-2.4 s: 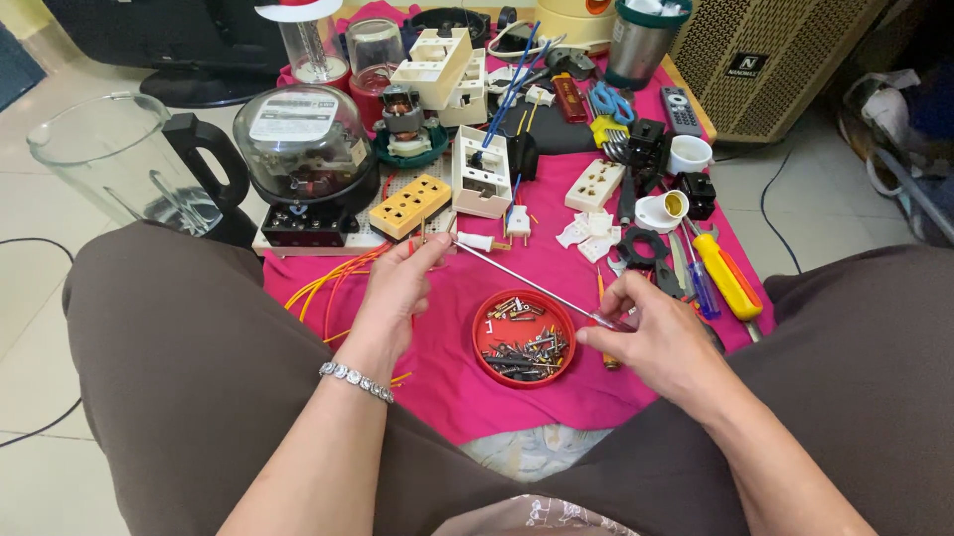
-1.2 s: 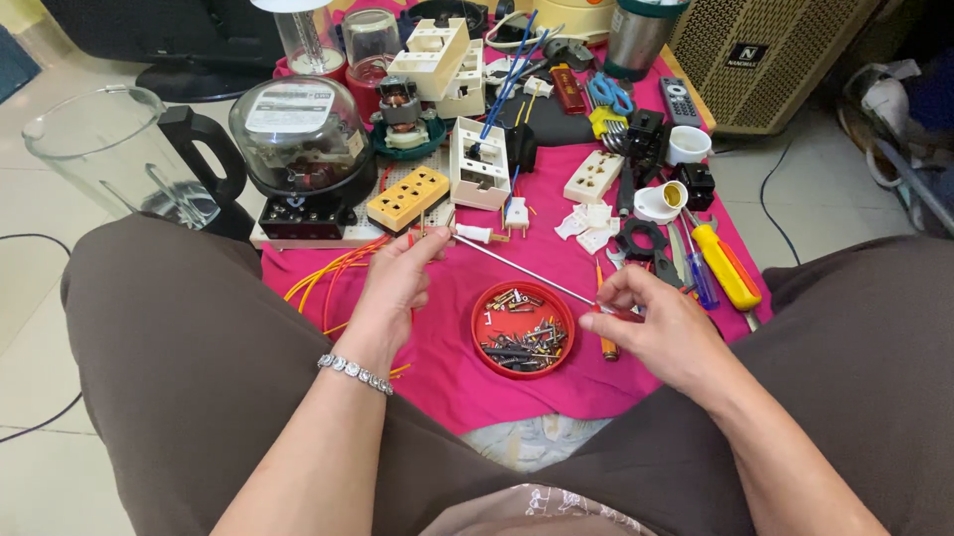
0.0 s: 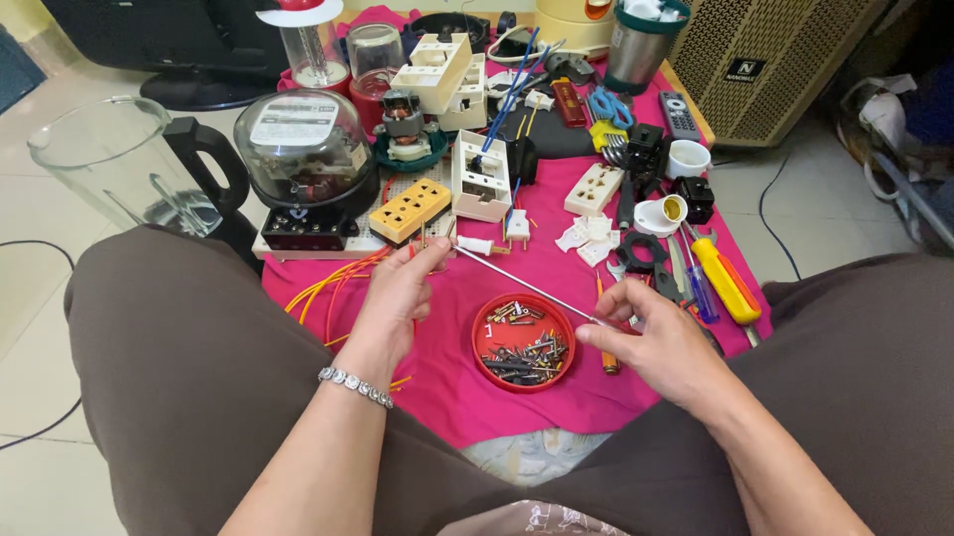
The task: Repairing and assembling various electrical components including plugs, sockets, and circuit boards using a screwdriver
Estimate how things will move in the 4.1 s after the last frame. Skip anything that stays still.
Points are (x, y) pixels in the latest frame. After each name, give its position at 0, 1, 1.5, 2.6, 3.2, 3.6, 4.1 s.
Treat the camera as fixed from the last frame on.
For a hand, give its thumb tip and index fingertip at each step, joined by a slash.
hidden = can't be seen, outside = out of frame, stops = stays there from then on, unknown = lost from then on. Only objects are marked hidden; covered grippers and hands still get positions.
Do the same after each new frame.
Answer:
long red-handled screwdriver: (566, 307) (564, 306) (566, 292) (590, 278) stops
red twin-core wire: (332, 295) (333, 295) (332, 299) (334, 340) (334, 340) (325, 333) (334, 341)
small brass plug pin: (422, 237) (422, 235) (417, 236) (526, 300) (520, 293) (508, 302) (527, 305)
left hand: (451, 238)/(444, 247) (449, 239)/(443, 250) (448, 239)/(447, 246) (519, 329)/(519, 309) (520, 318)/(517, 314) (507, 327)/(502, 324) (519, 330)/(515, 320)
right hand: (587, 335)/(597, 313) (592, 315)/(583, 327) (599, 301)/(583, 312) (604, 288)/(592, 299) (603, 288)/(591, 299) stops

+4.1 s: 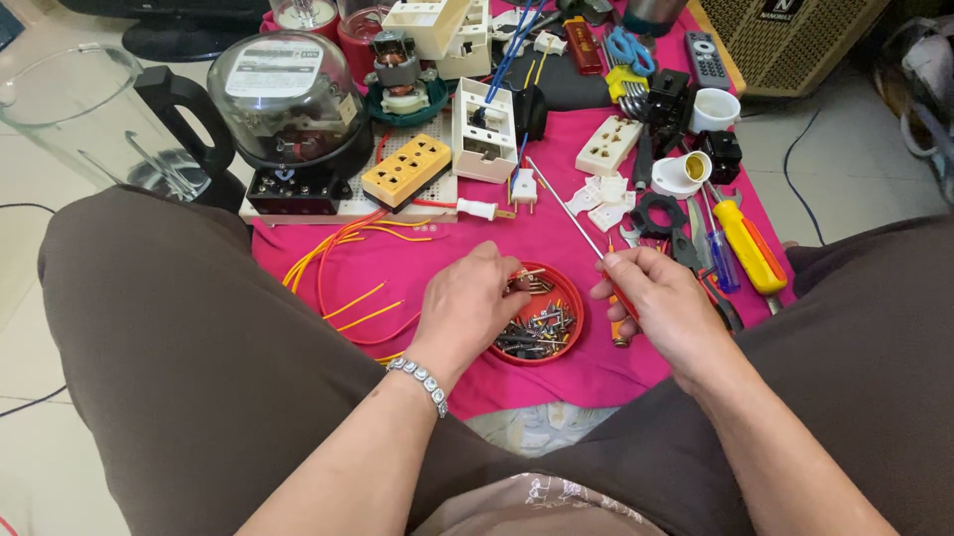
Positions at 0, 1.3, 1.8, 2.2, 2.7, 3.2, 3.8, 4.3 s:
long red-handled screwdriver: (596, 250) (557, 275) (556, 276) (559, 287) (569, 283) (576, 284) (572, 292) (580, 294)
red twin-core wire: (326, 313) (325, 282) (324, 283) (321, 284) stops
small brass plug pin: (531, 274) (436, 186) (441, 187) (444, 189) (452, 201) (463, 203) (474, 209) (480, 216)
left hand: (522, 301)/(518, 291) (434, 195)/(434, 201) (439, 198)/(440, 201) (445, 199)/(445, 201) (450, 210)/(450, 213) (462, 215)/(461, 225) (473, 222)/(470, 226) (481, 225)/(477, 233)
right hand: (608, 261)/(594, 273) (575, 292)/(564, 277) (576, 293)/(564, 282) (575, 294)/(550, 288) (583, 310)/(573, 279) (594, 300)/(584, 304) (591, 303)/(577, 309) (584, 319)/(588, 304)

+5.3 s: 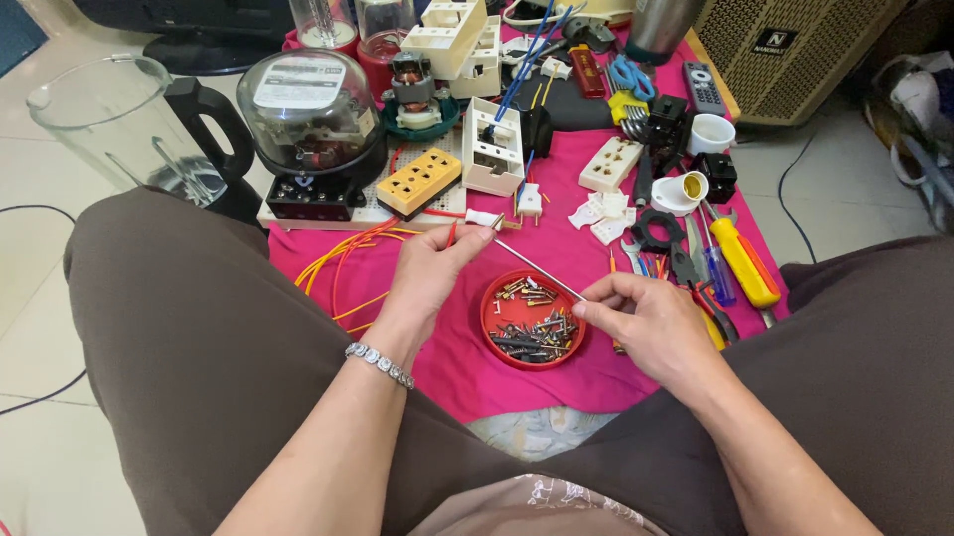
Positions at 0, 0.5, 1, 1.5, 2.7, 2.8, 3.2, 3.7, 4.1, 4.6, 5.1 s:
long red-handled screwdriver: (578, 298) (578, 294) (575, 296) (575, 299) (571, 305) (572, 304) (609, 275) (606, 277) (605, 277) (599, 277) (607, 281)
small brass plug pin: (495, 222) (495, 220) (495, 223) (497, 223) (500, 222) (502, 222) (520, 306) (520, 306) (520, 306) hidden hidden
left hand: (496, 231)/(492, 238) (493, 227)/(487, 228) (495, 229)/(487, 231) (496, 229)/(488, 231) (498, 227)/(492, 229) (497, 233)/(491, 234) (508, 300)/(507, 298) (494, 291)/(488, 289) (496, 314)/(501, 302) (504, 307)/(505, 307) (480, 261)/(477, 228)
right hand: (581, 313)/(581, 304) (588, 300)/(572, 295) (586, 309)/(579, 312) (575, 313)/(578, 303) (573, 307)/(559, 333) (574, 303)/(563, 327) (613, 277)/(602, 300) (609, 283)/(599, 305) (604, 284)/(595, 311) (601, 285)/(593, 308) (608, 290)/(599, 292)

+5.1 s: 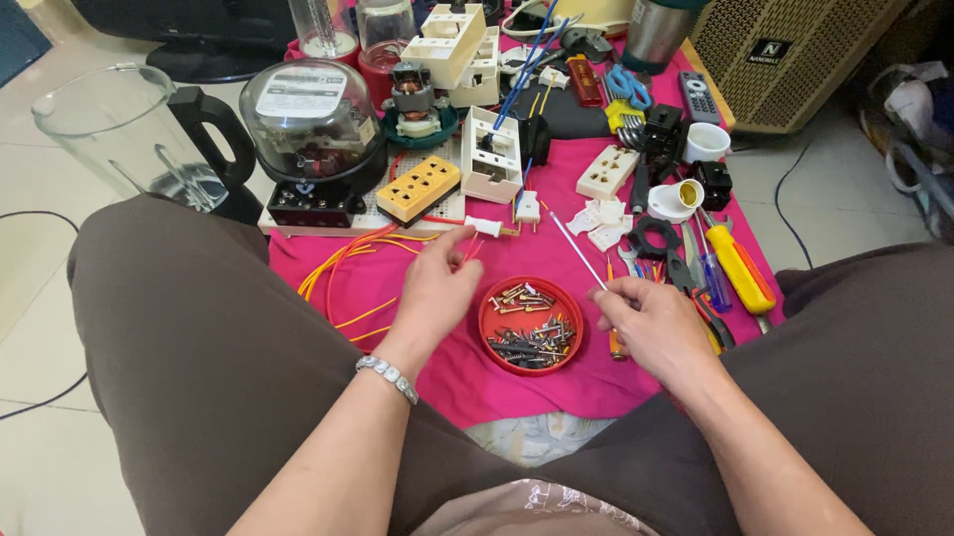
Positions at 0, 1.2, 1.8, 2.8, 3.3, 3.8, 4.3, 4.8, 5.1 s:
long red-handled screwdriver: (604, 289) (607, 276) (644, 270) (613, 269) (554, 333) (552, 330) (541, 336) (524, 346) (523, 349)
yellow three-outlet socket: (417, 189) (417, 178) (556, 255) (526, 267) (465, 219) (462, 218) (457, 218) stops
red twin-core wire: (331, 305) (421, 321) (412, 352) (355, 309) (330, 292) (323, 292) (318, 279) stops
left hand: (477, 269)/(475, 236) (417, 201)/(378, 185) (520, 293)/(523, 219) (488, 231)/(502, 258) (427, 217)/(442, 215) (426, 212)/(435, 215) (424, 211)/(428, 215) (426, 209)/(419, 222) (422, 213)/(416, 225)
right hand: (604, 298)/(596, 300) (610, 293)/(601, 275) (617, 247)/(602, 263) (576, 288)/(588, 264) (557, 363)/(539, 319) (555, 355)/(539, 316) (550, 348)/(528, 317) (529, 363)/(512, 324) (523, 360)/(510, 321)

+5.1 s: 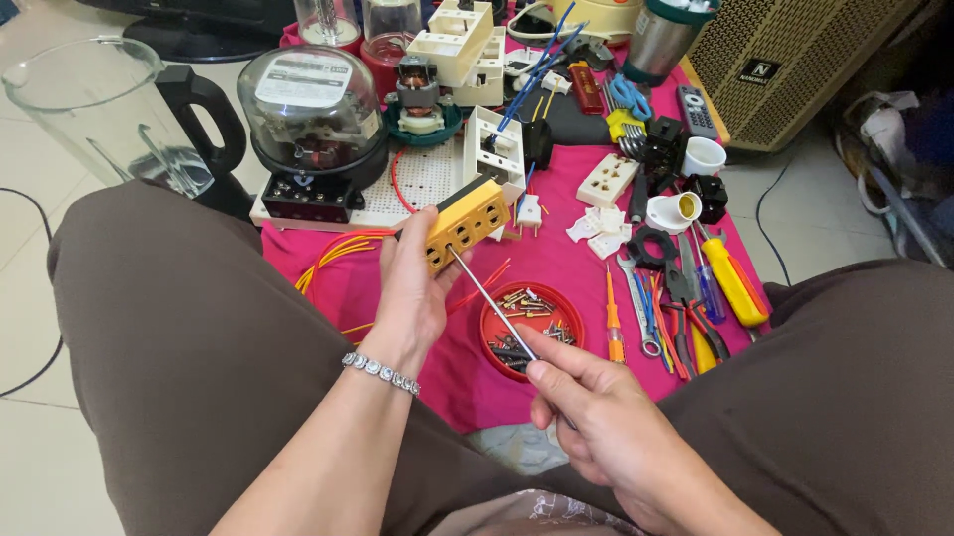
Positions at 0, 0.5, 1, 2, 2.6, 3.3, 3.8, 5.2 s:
long red-handled screwdriver: (529, 354) (529, 345) (530, 328) (544, 328) (547, 331) (544, 342) (537, 356) (555, 300)
yellow three-outlet socket: (465, 223) (454, 217) (452, 215) (449, 205) (450, 207) (463, 208) (467, 207) (476, 210)
left hand: (429, 211)/(420, 223) (416, 206)/(409, 220) (415, 202)/(407, 222) (409, 195)/(404, 214) (411, 195)/(405, 215) (423, 197)/(416, 217) (428, 196)/(420, 213) (443, 199)/(431, 214)
right hand: (531, 367)/(515, 326) (539, 361)/(518, 327) (545, 372)/(526, 312) (571, 340)/(542, 325) (552, 366)/(540, 322) (548, 378)/(537, 336) (529, 333)/(508, 360) (510, 282)/(512, 280)

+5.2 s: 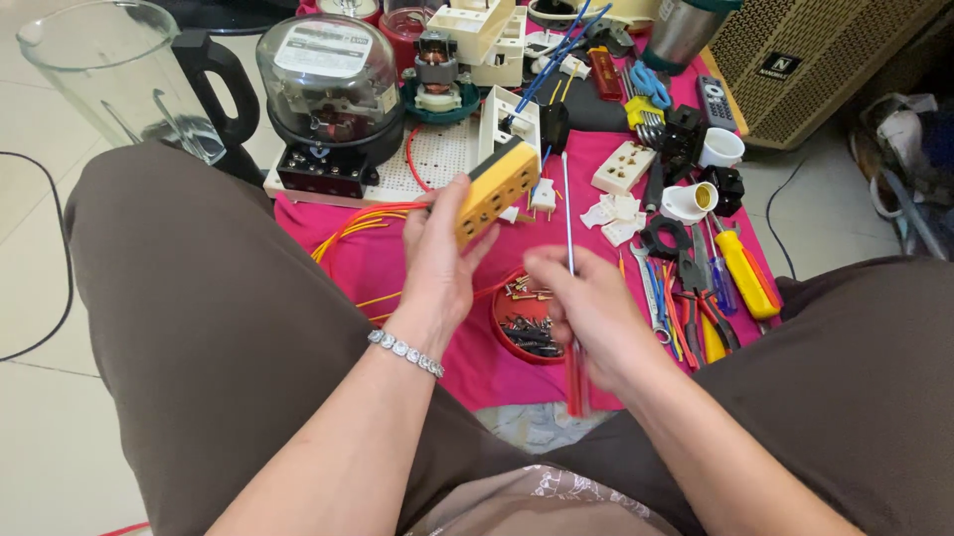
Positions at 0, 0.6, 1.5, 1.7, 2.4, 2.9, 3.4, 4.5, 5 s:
long red-handled screwdriver: (571, 283) (576, 241) (578, 264) (574, 263) (575, 288) (583, 297) (588, 315) (587, 289) (597, 311)
yellow three-outlet socket: (495, 189) (530, 198) (490, 188) (485, 189) (478, 190) (485, 195) (497, 195) (498, 207) (492, 201)
red twin-core wire: (334, 247) (349, 272) (325, 256) (323, 257) (326, 243) (329, 243) (333, 257) (328, 253) (322, 255)
left hand: (464, 175)/(448, 192) (519, 196)/(501, 197) (470, 176)/(455, 192) (462, 176)/(446, 194) (440, 172)/(456, 192) (452, 176)/(457, 190) (479, 178)/(478, 179) (486, 196)/(474, 195) (472, 189)/(469, 194)
right hand: (527, 262)/(528, 261) (520, 237)/(529, 237) (554, 295)/(552, 290) (547, 293)/(546, 282) (572, 295)/(559, 273) (572, 294)/(556, 279) (574, 296)/(531, 284) (587, 286)/(570, 317) (604, 320)/(569, 296)

